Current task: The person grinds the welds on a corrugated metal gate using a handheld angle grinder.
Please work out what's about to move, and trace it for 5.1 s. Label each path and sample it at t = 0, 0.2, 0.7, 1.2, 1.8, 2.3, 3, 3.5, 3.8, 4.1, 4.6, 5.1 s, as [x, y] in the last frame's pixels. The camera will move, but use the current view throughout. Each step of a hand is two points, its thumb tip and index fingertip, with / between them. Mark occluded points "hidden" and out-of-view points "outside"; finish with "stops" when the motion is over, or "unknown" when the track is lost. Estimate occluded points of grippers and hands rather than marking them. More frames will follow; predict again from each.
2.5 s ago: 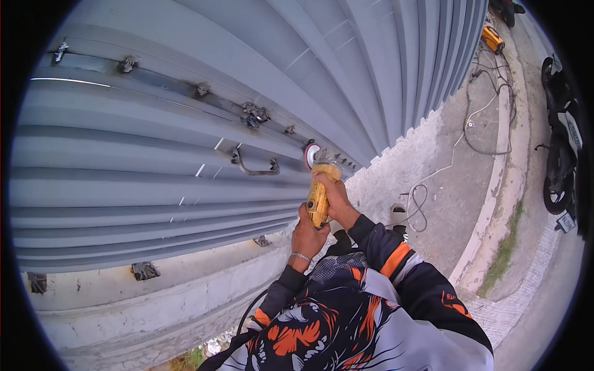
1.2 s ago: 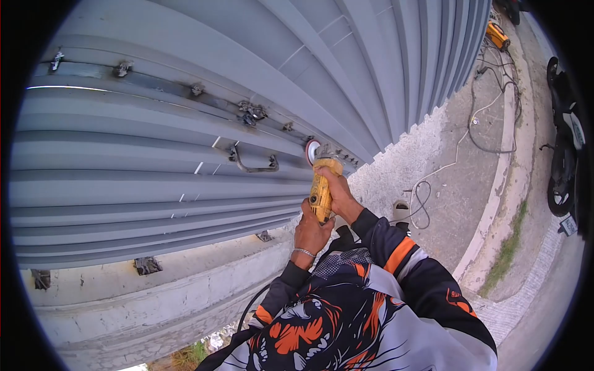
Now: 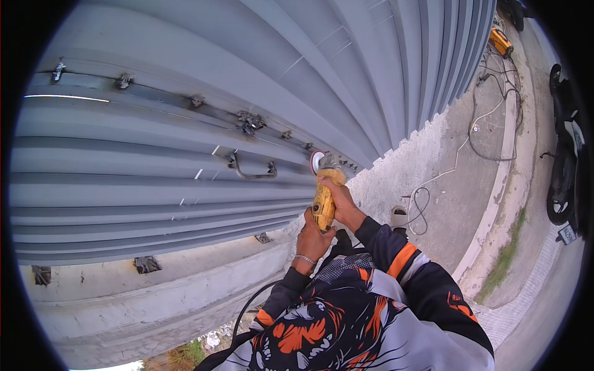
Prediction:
yellow angle grinder: [326, 194] [334, 200] [361, 195] [338, 194] [334, 184] stops
left hand: [335, 228]/[310, 207] [338, 236]/[317, 213] [369, 229]/[348, 208] [341, 222]/[325, 203] [335, 208]/[318, 194] [337, 205]/[318, 193] [336, 206]/[318, 194] [337, 207]/[319, 195] [337, 207]/[319, 196] [337, 206]/[319, 195] [339, 206]/[321, 195] [342, 204]/[323, 193]
right hand: [321, 179]/[319, 181] [330, 189]/[327, 188] [355, 195]/[356, 188] [337, 182]/[333, 184] [335, 169]/[329, 172] stops

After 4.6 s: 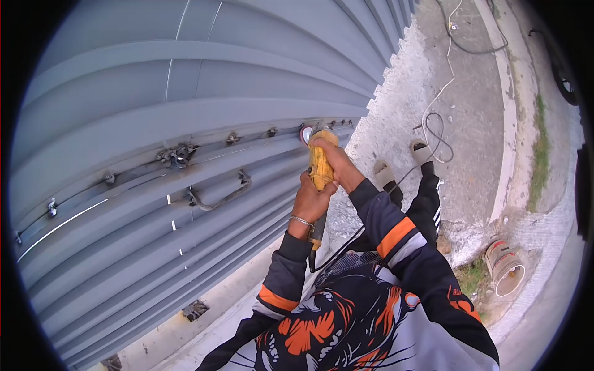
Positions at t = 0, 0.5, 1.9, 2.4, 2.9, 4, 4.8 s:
yellow angle grinder: [321, 158] [323, 154] [336, 145] stops
left hand: [335, 183]/[312, 178] [338, 178]/[313, 174] [345, 165]/[325, 161] stops
right hand: [313, 140]/[311, 147] [314, 137]/[312, 145] [330, 133]/[329, 139] stops

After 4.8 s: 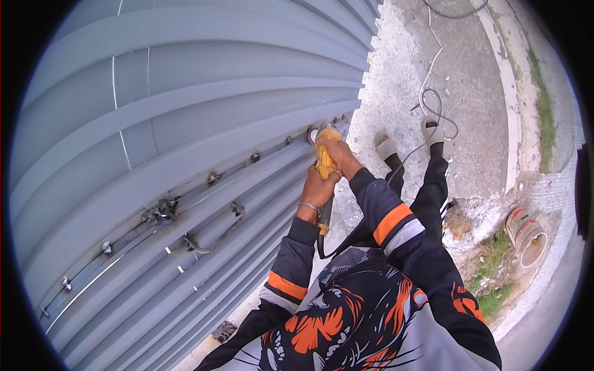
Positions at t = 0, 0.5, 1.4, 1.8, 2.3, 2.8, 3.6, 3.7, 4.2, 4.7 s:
yellow angle grinder: [327, 152] [327, 153] [329, 153] [350, 148] [339, 143] [339, 140] [338, 144] stops
left hand: [339, 173]/[320, 170] [339, 173]/[323, 172] [342, 172]/[322, 168] [360, 166]/[341, 162] [350, 159]/[333, 157] [349, 158]/[334, 156] [347, 160]/[333, 160] stops
right hand: [316, 139]/[319, 147] [316, 139]/[320, 147] [320, 140]/[322, 147] [343, 136]/[344, 144] [333, 131]/[333, 139] [333, 128]/[333, 138] [331, 133]/[333, 141] stops

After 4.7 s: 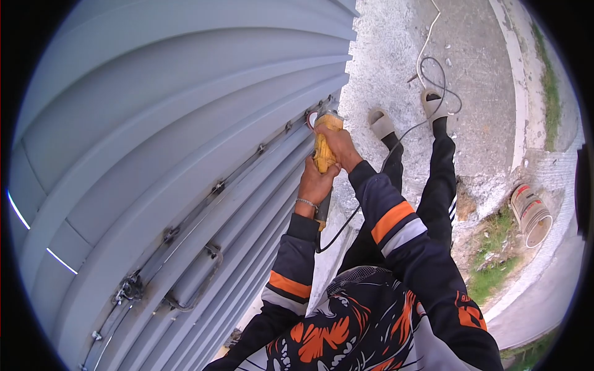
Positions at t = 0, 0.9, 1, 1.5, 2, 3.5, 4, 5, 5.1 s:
yellow angle grinder: [326, 142] [327, 142] [326, 143] [327, 139] [329, 135] [339, 119] stops
left hand: [337, 165]/[320, 159] [339, 166]/[319, 160] [339, 166]/[319, 161] [340, 160]/[322, 157] [344, 157]/[326, 154] [349, 136]/[335, 137] stops
right hand: [316, 127]/[320, 136] [317, 127]/[321, 137] [318, 128]/[321, 137] [318, 124]/[321, 132] [318, 121]/[320, 131] [331, 109]/[332, 117] stops

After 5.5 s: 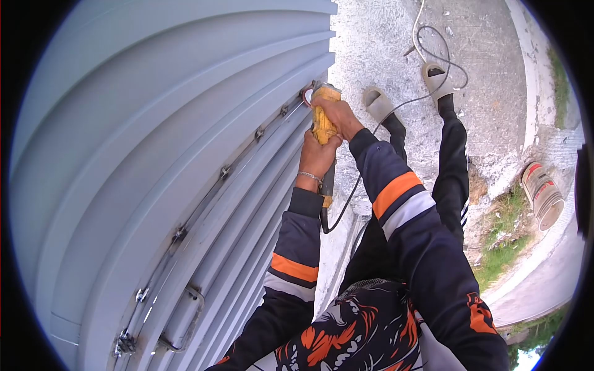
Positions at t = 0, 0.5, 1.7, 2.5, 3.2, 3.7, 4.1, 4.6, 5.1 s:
yellow angle grinder: [324, 114] [323, 113] [324, 111] [323, 111] [325, 110] [335, 101] stops
left hand: [338, 135]/[321, 135] [336, 134]/[322, 134] [337, 131]/[325, 133] [336, 129]/[326, 132] [339, 130]/[324, 132] [347, 120]/[333, 122] [341, 115]/[333, 118] stops
right hand: [312, 100]/[317, 111] [312, 101]/[317, 110] [311, 98]/[316, 109] [310, 98]/[316, 107] [313, 98]/[318, 108] [326, 89]/[328, 99] stops

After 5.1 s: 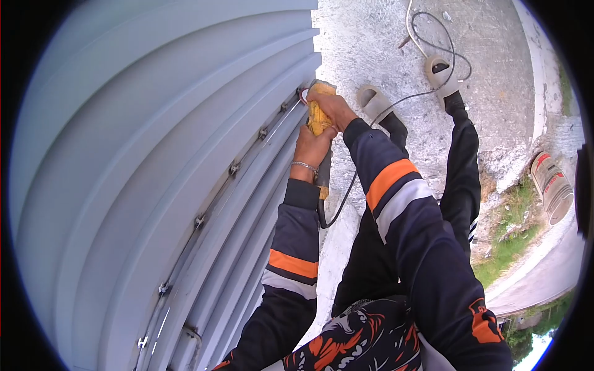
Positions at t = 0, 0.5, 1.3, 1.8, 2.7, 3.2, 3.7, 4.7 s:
yellow angle grinder: [320, 108] [319, 105] [319, 104] [321, 104] [386, 145] [409, 290] outside outside
left hand: [331, 128]/[319, 131] [329, 125]/[318, 128] [328, 124]/[322, 129] [338, 126]/[318, 129] [405, 188]/[366, 167] [423, 327]/[384, 293] outside outside
right hand: [307, 96]/[312, 105] [307, 94]/[312, 102] [305, 93]/[310, 102] [307, 94]/[311, 102] [374, 117]/[368, 122] [399, 277]/[385, 258] outside outside

